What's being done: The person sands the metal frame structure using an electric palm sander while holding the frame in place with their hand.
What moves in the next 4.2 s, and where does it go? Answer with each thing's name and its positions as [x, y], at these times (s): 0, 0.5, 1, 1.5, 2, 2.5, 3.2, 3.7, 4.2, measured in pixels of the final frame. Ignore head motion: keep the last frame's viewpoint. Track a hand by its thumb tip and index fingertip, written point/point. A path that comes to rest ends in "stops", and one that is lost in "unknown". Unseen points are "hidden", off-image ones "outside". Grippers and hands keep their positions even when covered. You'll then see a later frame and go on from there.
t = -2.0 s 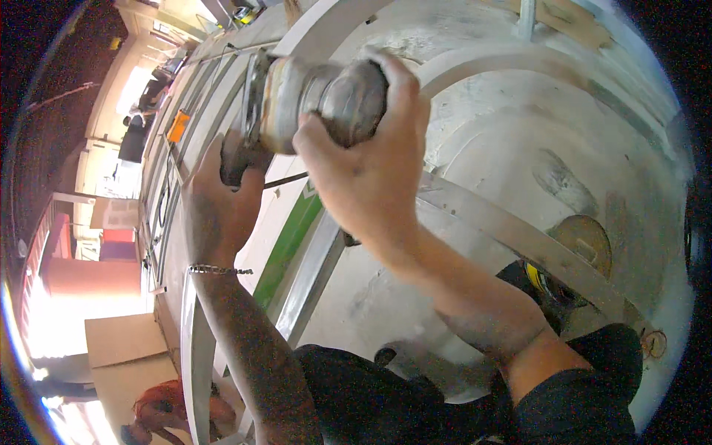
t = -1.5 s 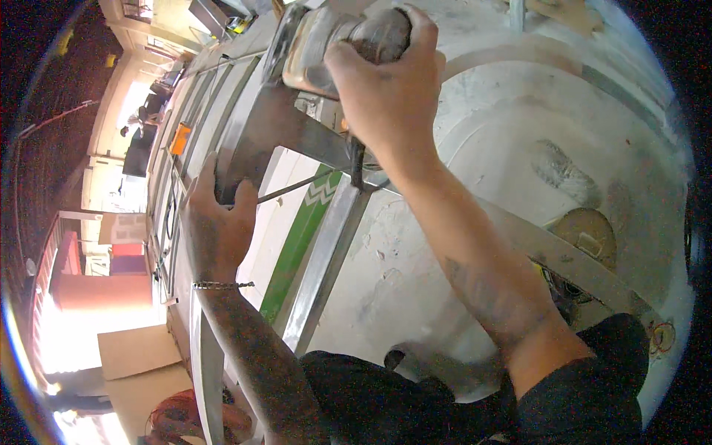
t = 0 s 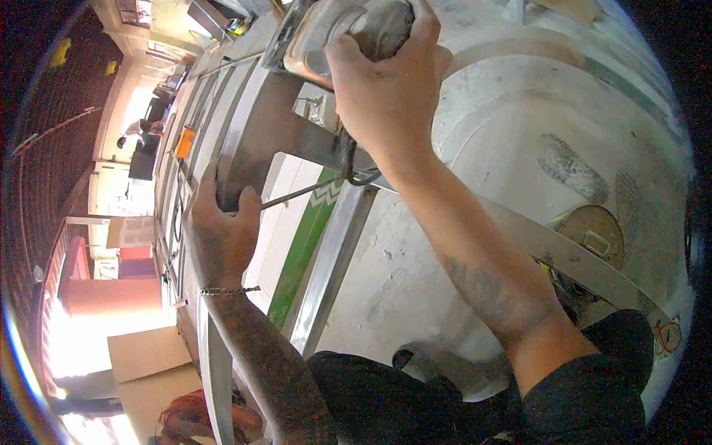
gray and orange electric palm sander: [338, 39] [327, 42] [313, 60] [343, 18] [332, 36] [335, 31] [304, 70] [345, 15] [346, 21]
right hand: [352, 42]/[418, 4] [339, 47]/[406, 2] [326, 69]/[392, 16] [357, 23]/outside [347, 40]/[412, 2] [349, 35]/outside [315, 81]/[382, 13] [355, 18]/outside [361, 26]/outside

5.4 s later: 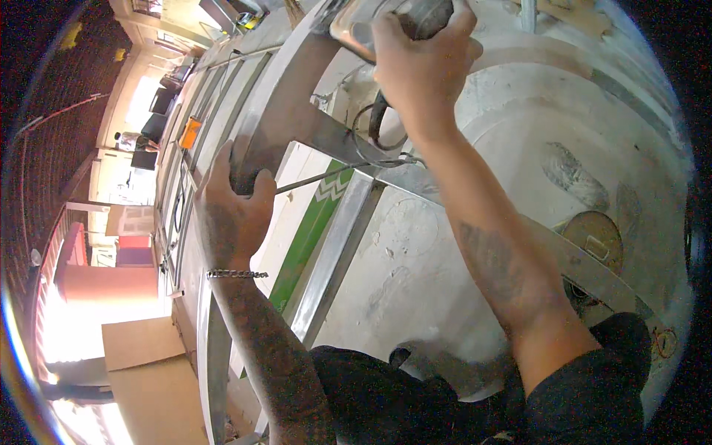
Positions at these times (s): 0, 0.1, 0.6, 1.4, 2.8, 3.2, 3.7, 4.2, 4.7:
gray and orange electric palm sander: [384, 20] [359, 34] [356, 43] [358, 60] [365, 66] [361, 66] [343, 88] [362, 69] [357, 73]
right hand: [391, 22]/outside [375, 37]/[434, 6] [374, 54]/[428, 14] [372, 73]/[404, 10] [367, 78]/[405, 22] [366, 76]/[403, 18] [353, 104]/[382, 40] [365, 81]/[399, 23] [363, 85]/[398, 25]

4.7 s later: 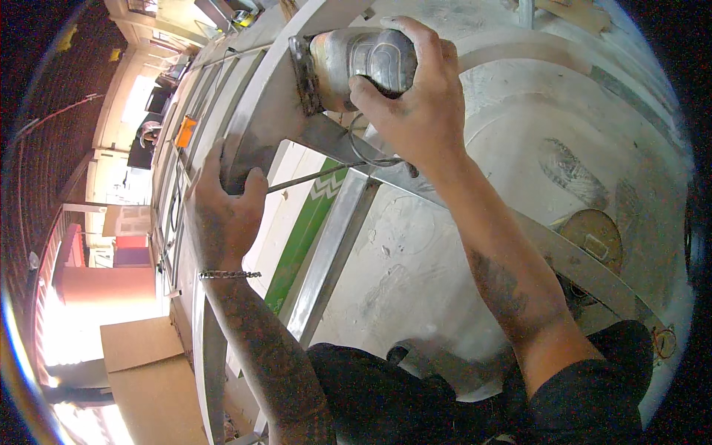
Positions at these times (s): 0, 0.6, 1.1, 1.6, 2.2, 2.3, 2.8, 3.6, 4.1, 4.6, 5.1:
gray and orange electric palm sander: [354, 69] [336, 79] [367, 52] [340, 81] [361, 59] [367, 52] [359, 56] [342, 81] [339, 97] [356, 74] [347, 71]
left hand: [251, 169]/[229, 136] [252, 169]/[224, 139] [251, 170]/[230, 140] [252, 168]/[230, 137] [251, 168]/[230, 138] [251, 169]/[229, 138] [252, 168]/[229, 137] [264, 168]/[223, 139] [267, 162]/[227, 141] [269, 160]/[231, 136] [259, 165]/[219, 140]
right hand: [360, 81]/[396, 19] [345, 95]/[372, 29] [379, 67]/[414, 10] [352, 91]/[380, 29] [362, 73]/[402, 12] [377, 65]/[415, 10] [374, 67]/[408, 13] [364, 107]/[375, 31] [370, 129]/[369, 50] [381, 100]/[389, 33] [371, 94]/[371, 29]

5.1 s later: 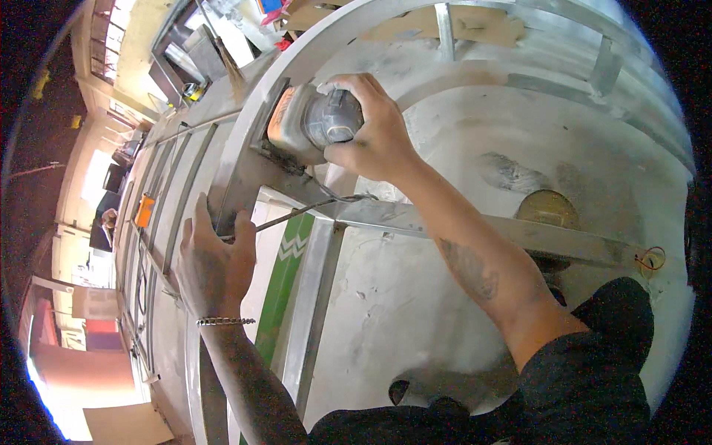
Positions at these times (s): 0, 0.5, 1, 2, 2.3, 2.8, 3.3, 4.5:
gray and orange electric palm sander: [310, 122] [320, 89] [297, 140] [311, 115] [298, 143] [301, 132] [297, 140] [333, 78]
right hand: [331, 140]/[327, 85] [334, 103]/[342, 52] [322, 160]/[314, 101] [328, 132]/[328, 75] [324, 164]/[316, 104] [328, 149]/[323, 94] [325, 156]/[318, 100] [351, 90]/[357, 44]

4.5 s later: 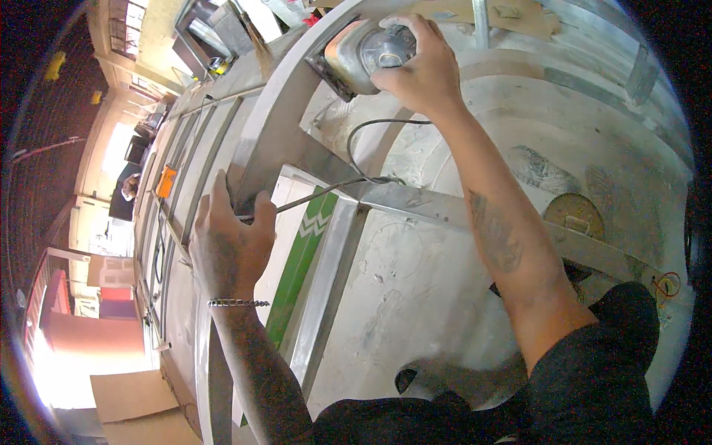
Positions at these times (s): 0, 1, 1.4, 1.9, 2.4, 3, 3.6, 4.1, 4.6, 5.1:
gray and orange electric palm sander: [364, 56] [322, 123] [336, 94] [314, 141] [324, 116] [337, 86] [360, 50] [319, 109] [348, 71] [344, 69]
right hand: [382, 69]/[390, 22] [353, 145]/[343, 85] [362, 110]/[361, 55] [340, 168]/[331, 105] [353, 134]/[347, 79] [356, 102]/[358, 46] [379, 57]/[389, 17] [347, 130]/[341, 70] [367, 84]/[371, 35] [365, 82]/[369, 32]

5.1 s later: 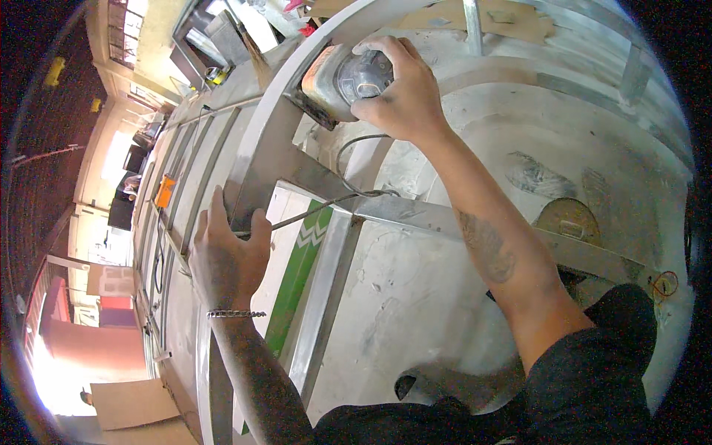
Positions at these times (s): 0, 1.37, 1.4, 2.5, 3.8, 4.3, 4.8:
gray and orange electric palm sander: [340, 82] [315, 145] [317, 141] [317, 135] [313, 153] [312, 146] [333, 101]
right hand: [361, 95]/[364, 45] [340, 167]/[331, 108] [340, 162]/[333, 105] [346, 154]/[337, 96] [336, 173]/[330, 111] [338, 166]/[329, 108] [356, 115]/[358, 64]

